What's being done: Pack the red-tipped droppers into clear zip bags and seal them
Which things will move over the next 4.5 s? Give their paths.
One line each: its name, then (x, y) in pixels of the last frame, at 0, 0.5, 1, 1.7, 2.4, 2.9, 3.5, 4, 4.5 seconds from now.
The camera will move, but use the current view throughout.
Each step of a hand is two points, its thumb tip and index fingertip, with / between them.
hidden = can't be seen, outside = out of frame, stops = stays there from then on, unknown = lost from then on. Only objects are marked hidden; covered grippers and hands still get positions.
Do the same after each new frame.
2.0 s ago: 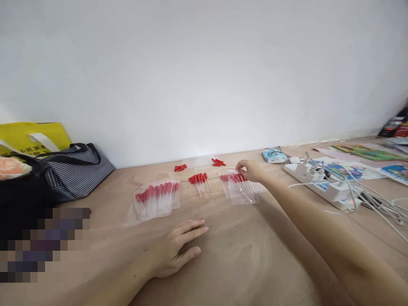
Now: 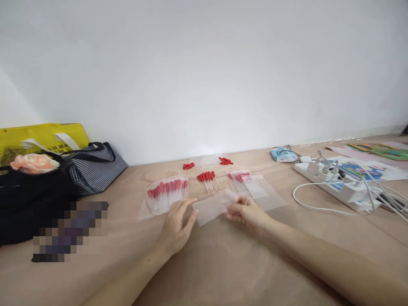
clear zip bag: (214, 207) (209, 223) (209, 222) (218, 221) stops
red-tipped dropper: (215, 181) (215, 181) (227, 188) (251, 200) (227, 220) (227, 225) (221, 229) stops
red-tipped dropper: hidden hidden hidden hidden hidden hidden (213, 182) (213, 182) (223, 178)
left hand: (197, 213)/(199, 202) (209, 237)/(213, 224) (204, 242)/(214, 226) (210, 237)/(219, 222) (213, 237)/(220, 219) (205, 242)/(213, 226) (204, 243)/(213, 229) (202, 237)/(208, 238) (203, 241)/(195, 242)
right hand: (226, 204)/(238, 204) (226, 184)/(224, 186) unknown

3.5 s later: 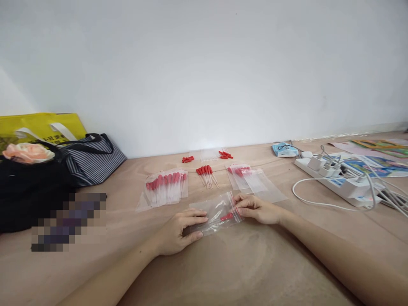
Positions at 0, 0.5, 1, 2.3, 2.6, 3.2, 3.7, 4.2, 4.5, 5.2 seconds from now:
red-tipped dropper: (212, 176) (212, 176) (222, 172) (217, 219) (217, 221) hidden hidden hidden hidden hidden
red-tipped dropper: hidden hidden hidden hidden hidden hidden (214, 175) (220, 176) (222, 175) (247, 183)
left hand: (201, 235)/(211, 222) (199, 229)/(206, 230) (200, 234)/(192, 234) (202, 230)/(209, 216) (201, 231)/(209, 220) (201, 233)/(209, 221) (201, 232)/(209, 221) (201, 232)/(209, 220) (200, 230)/(209, 220) (202, 226)/(206, 215)
right hand: (236, 214)/(235, 222) (218, 175)/(217, 174) (220, 172)/(219, 168) (227, 215)/(230, 222) (233, 202)/(236, 206) (202, 176)/(209, 171) (210, 178)/(211, 179) (214, 177)/(217, 180) (220, 173)/(219, 172) (248, 176)/(247, 170)

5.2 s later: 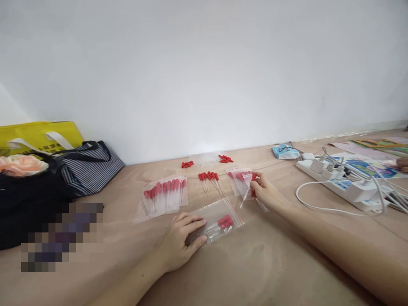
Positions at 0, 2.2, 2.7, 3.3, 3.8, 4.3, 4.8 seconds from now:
red-tipped dropper: (219, 183) (218, 181) (256, 177) (233, 204) (224, 212) (214, 216) hidden
left hand: (204, 237)/(207, 224) (201, 236)/(199, 234) (203, 237)/(210, 223) (203, 237)/(208, 214) (204, 236)/(209, 215) (203, 237)/(207, 215) (203, 238)/(211, 221)
right hand: (250, 181)/(249, 175) (210, 173)/(212, 170) (254, 174)/(256, 175) (243, 192)/(242, 194) (236, 203)/(237, 199) (225, 208)/(225, 215) (217, 180)/(218, 179)

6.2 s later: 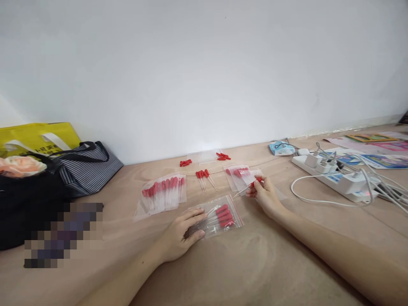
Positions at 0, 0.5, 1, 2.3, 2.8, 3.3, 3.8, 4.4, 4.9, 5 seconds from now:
clear zip bag: (215, 217) (213, 218) (212, 218) (250, 185) stops
clear zip bag: (268, 187) (268, 187) (268, 187) (268, 187) (268, 186) (272, 184) (272, 176) (276, 171) (210, 209) (209, 203)
red-tipped dropper: (248, 187) (223, 204) hidden hidden hidden hidden hidden hidden hidden hidden
left hand: (202, 232)/(209, 216) (202, 232)/(206, 210) (202, 232)/(209, 213) (203, 245)/(213, 229) (204, 244)/(213, 231) (204, 243)/(213, 231) (205, 243)/(213, 232) (204, 244)/(213, 231) (176, 200)/(176, 187) (180, 202)/(180, 189)
right hand: (253, 180)/(255, 178) (230, 195)/(233, 196) unknown

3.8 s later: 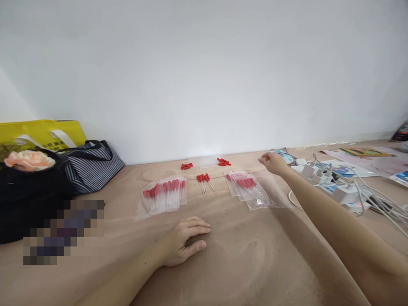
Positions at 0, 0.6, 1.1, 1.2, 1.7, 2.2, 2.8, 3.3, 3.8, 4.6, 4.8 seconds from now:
clear zip bag: (272, 182) (276, 178) (220, 205) (218, 202) (213, 226) (210, 225) (210, 225) (210, 225) (213, 224) stops
red-tipped dropper: hidden hidden hidden hidden (211, 184) hidden hidden hidden (248, 197) (242, 209) (239, 206)
bunch of red-tipped droppers: (205, 183) (205, 183) (205, 183) (205, 183) (205, 183) (201, 180) (220, 180) (221, 183) (226, 187) stops
left hand: (205, 245)/(214, 234) (204, 245)/(214, 233) (180, 201)/(180, 189) (184, 203)/(184, 191) (208, 243)/(214, 221) (207, 244)/(213, 223) (207, 244)/(212, 222) (203, 234)/(212, 222) (200, 229)/(206, 216) (201, 236)/(207, 221) (201, 236)/(207, 219)
right hand: (261, 162)/(263, 161) (269, 160)/(271, 160) (231, 193)/(238, 188) (230, 199)/(236, 191) (220, 194)/(221, 193) (198, 182)/(197, 177) (218, 183)/(215, 179) (222, 180)/(220, 179) (253, 181)/(254, 184) (246, 191)/(247, 193) (245, 192)/(246, 196)

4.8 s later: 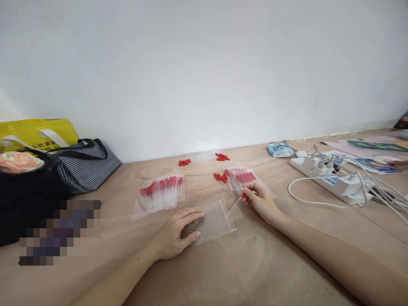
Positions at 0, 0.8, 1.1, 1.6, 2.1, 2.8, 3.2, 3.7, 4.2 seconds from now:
red-tipped dropper: (237, 201) (214, 221) (210, 224) stops
red-tipped dropper: (230, 180) (230, 180) (230, 180) (229, 178) (230, 180) (238, 195) (224, 203) (209, 217) (207, 214)
right hand: (243, 188)/(244, 191) (226, 218)/(229, 212) (222, 219)/(227, 223) (226, 174)/(225, 173) (227, 169)/(227, 169) (247, 180)/(248, 183) (236, 194)/(239, 194) (219, 211)/(220, 216) (222, 176)/(223, 179)

